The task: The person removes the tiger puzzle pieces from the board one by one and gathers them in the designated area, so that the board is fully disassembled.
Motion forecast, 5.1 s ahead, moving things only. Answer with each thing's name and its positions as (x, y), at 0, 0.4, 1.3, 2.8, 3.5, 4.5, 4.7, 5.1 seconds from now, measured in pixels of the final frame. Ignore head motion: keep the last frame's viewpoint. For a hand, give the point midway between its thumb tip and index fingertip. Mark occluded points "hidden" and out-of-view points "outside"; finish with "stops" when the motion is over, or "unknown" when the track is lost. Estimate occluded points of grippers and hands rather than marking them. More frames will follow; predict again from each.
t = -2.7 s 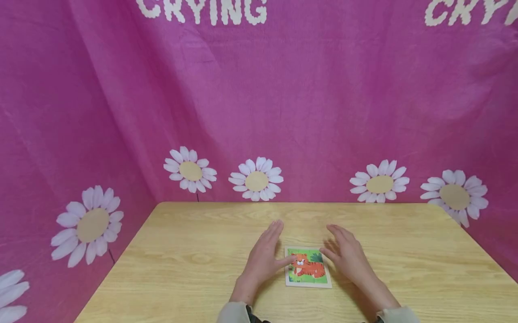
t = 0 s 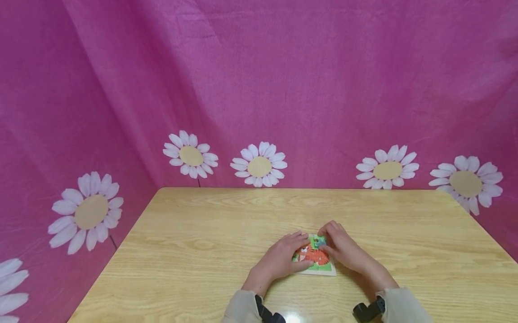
green puzzle piece with dark leaves: (320, 242) (318, 242) (324, 240) (346, 241) (346, 240) (346, 241) (344, 240) hidden
right hand: (320, 237) (320, 236) (325, 232) (347, 233) (346, 234) (345, 232) (342, 234) (330, 239)

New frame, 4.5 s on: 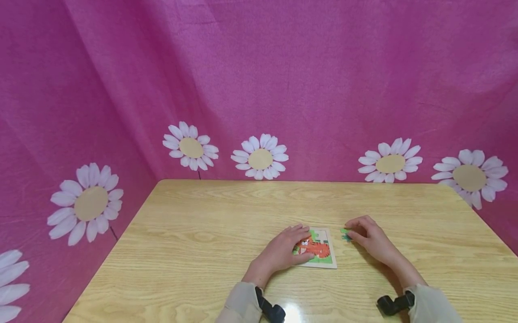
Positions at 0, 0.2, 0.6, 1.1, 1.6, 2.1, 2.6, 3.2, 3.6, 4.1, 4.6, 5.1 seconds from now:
orange tiger-back puzzle piece: (322, 249) (322, 249) (322, 249) (322, 249) (321, 248) (321, 248) (321, 247) (322, 246) (323, 244) (331, 243) (339, 241) (349, 240)
right hand: (345, 226) (343, 228) (330, 233) (322, 239) (321, 240) (322, 240) (321, 240) (324, 237) (325, 236) (332, 234) (341, 233) (350, 231)

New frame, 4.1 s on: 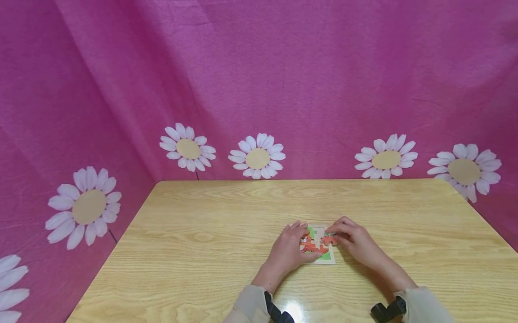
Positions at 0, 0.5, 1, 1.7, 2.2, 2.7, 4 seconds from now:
orange tiger-back puzzle piece: (329, 240) (337, 238) (347, 236) (357, 234) (363, 233) stops
right hand: (330, 231) (338, 229) (347, 228) (358, 226) (364, 225) (365, 225) (360, 223)

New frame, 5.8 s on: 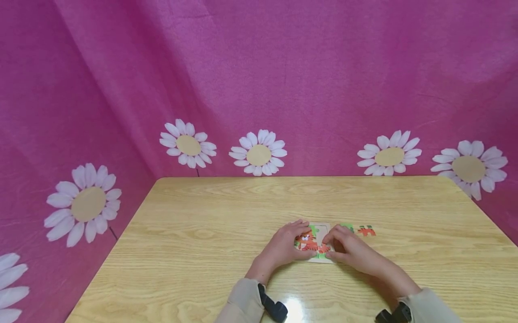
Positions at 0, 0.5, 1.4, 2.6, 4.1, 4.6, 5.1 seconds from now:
orange and green corner puzzle piece: (324, 252) (324, 252) (326, 250) (348, 242) (369, 236) (376, 235) (382, 233)
right hand: (324, 245) (326, 245) (329, 241) (349, 234) (369, 227) (376, 225) (383, 225)

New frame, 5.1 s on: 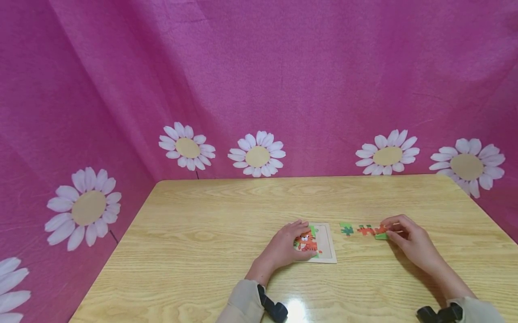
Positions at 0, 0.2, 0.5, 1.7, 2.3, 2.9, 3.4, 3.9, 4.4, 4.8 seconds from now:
right hand: (382, 224) (384, 223) (385, 222) (385, 221) (384, 221) (383, 222) (383, 220) (374, 218) (357, 221) (344, 222)

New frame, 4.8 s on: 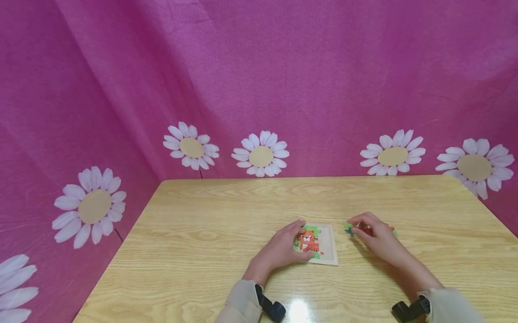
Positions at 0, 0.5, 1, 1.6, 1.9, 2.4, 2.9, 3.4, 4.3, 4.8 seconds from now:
green puzzle piece with tiger ear: (311, 231) (311, 231) (311, 231) (309, 230) (308, 229) (309, 229) (309, 230) (312, 231) (325, 235) (336, 240)
right hand: (348, 223) (332, 224) (319, 225) (315, 225) (315, 224) (316, 224) (317, 223) (319, 224) (332, 228) (344, 233)

